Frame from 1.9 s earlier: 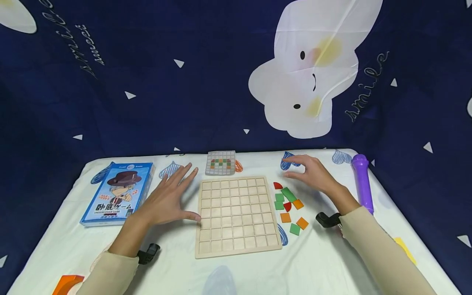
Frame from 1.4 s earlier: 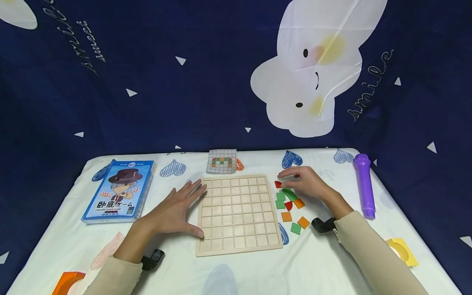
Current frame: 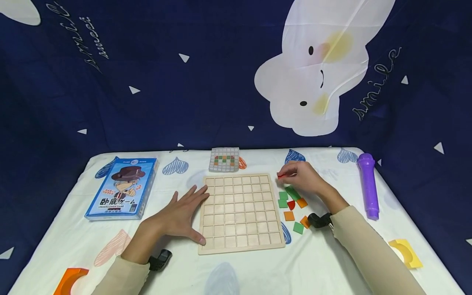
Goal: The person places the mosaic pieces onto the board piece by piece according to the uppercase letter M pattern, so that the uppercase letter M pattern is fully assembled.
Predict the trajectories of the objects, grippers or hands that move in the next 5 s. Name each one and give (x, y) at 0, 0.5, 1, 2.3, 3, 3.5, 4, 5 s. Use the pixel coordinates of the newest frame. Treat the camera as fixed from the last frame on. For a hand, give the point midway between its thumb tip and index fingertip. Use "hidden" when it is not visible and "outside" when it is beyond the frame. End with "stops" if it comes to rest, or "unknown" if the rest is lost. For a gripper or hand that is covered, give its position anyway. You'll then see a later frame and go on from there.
red quarter-circle tile: (281, 175) (271, 177) (260, 187) (220, 199) stops
right hand: (274, 180) (266, 181) (253, 189) (216, 201) (214, 203) (214, 203) (225, 196) (280, 187)

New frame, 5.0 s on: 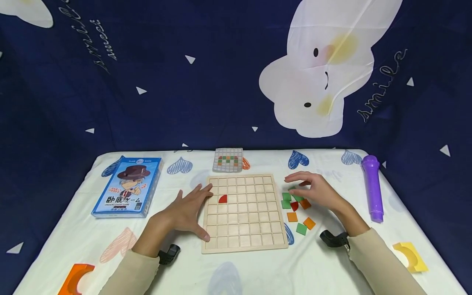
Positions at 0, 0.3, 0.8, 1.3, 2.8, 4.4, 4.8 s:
green square tile: (286, 197) (286, 197) (286, 197) (287, 198) (260, 188) (231, 198) (232, 198)
right hand: (283, 188) (282, 193) (279, 198) (279, 200) (256, 191) (226, 203) (226, 203)

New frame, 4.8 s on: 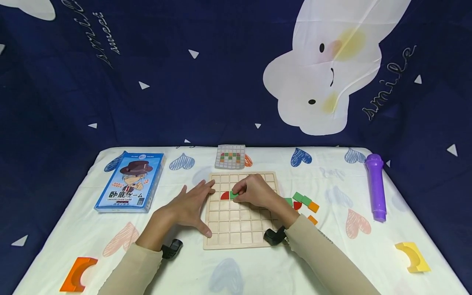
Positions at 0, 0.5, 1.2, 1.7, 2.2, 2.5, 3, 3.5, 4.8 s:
orange square tile: (313, 207) (313, 207) (313, 207) (313, 207) (313, 207) (313, 207) (313, 207) (310, 207) (308, 199)
right hand: (228, 200) (228, 201) (251, 188) (283, 190) (303, 201) (309, 209) (306, 213) (303, 210) (301, 202)

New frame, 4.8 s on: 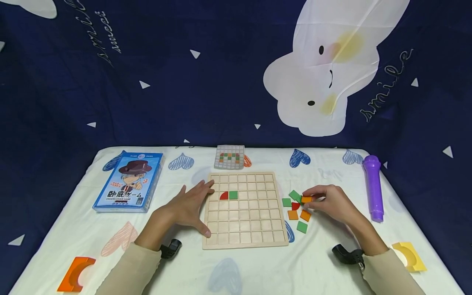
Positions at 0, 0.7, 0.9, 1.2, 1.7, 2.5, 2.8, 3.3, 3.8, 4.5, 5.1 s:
orange square tile: (307, 199) (279, 192) (270, 192) (256, 193) (245, 193) stops
right hand: (300, 202) (273, 194) (264, 193) (250, 194) (239, 195) (237, 198) (238, 198) (238, 198) (238, 197) (267, 191) (287, 192)

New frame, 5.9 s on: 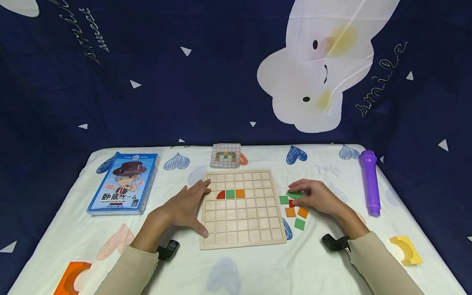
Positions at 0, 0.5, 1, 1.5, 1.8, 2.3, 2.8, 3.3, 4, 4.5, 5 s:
green square tile: (292, 194) (292, 196) (291, 196) (290, 191) (285, 191) (268, 190) (254, 192) (251, 193) stops
right hand: (286, 198) (286, 197) (286, 197) (286, 192) (282, 191) (264, 192) (250, 194) (246, 195) (245, 196) (244, 195) (255, 187)

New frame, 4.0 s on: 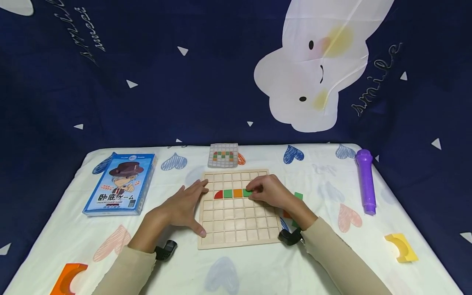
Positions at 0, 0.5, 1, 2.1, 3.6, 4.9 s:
red quarter-circle tile: (290, 203) (290, 203) (290, 203) (290, 205) (284, 198) (260, 193)
right hand: (242, 195) (242, 195) (253, 187) (284, 209) (280, 201) (254, 194)

